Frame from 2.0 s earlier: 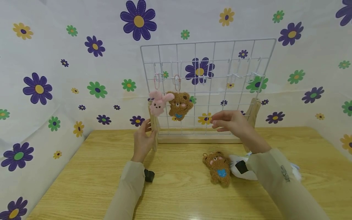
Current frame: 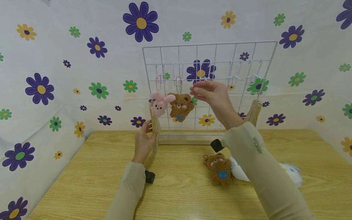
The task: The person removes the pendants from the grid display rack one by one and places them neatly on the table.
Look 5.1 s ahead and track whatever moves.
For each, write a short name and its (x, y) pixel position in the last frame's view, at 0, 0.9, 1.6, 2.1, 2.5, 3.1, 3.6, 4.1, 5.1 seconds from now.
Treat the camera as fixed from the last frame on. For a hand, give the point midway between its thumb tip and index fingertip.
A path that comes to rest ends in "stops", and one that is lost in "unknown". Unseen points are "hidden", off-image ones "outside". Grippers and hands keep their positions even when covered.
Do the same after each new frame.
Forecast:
brown plush bear pendant: (181, 107) (181, 107) (179, 107) (180, 106) (180, 108) (184, 113) (189, 124) (192, 129) (200, 141)
right hand: (194, 88) (184, 86) (180, 88) (182, 84) (182, 84) (186, 87) (187, 98) (192, 103) (198, 116)

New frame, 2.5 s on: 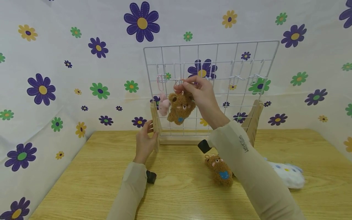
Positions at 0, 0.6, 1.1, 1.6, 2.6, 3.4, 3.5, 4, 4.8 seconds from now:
brown plush bear pendant: (181, 108) (185, 113) (190, 124) (193, 129) (202, 141) (203, 148) (203, 148) (204, 153) (204, 173)
right hand: (184, 84) (187, 87) (188, 98) (193, 103) (200, 116) (200, 123) (200, 123) (200, 129) (194, 148)

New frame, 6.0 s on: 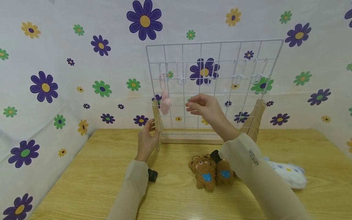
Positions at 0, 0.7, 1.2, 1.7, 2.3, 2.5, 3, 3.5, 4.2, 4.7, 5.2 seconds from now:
pink plush rabbit pendant: (166, 104) (166, 104) (166, 104) (166, 104) (163, 103) (166, 107) (166, 112) (165, 122) (172, 137) (173, 138) (179, 147)
right hand: (189, 103) (179, 91) (176, 87) (172, 86) (165, 85) (165, 86) (163, 89) (163, 98) (169, 109) (173, 114) (176, 120)

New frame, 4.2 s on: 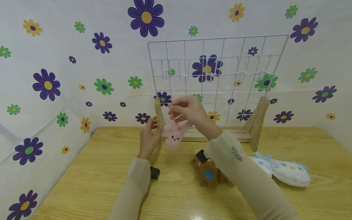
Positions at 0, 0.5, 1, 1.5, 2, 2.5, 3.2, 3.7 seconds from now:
pink plush rabbit pendant: (174, 135) (175, 136) (181, 145) (183, 151) (184, 155) (186, 161) (188, 168) (190, 175)
right hand: (171, 107) (175, 112) (179, 118) (178, 124) (178, 130) (178, 134) (177, 143) (177, 150)

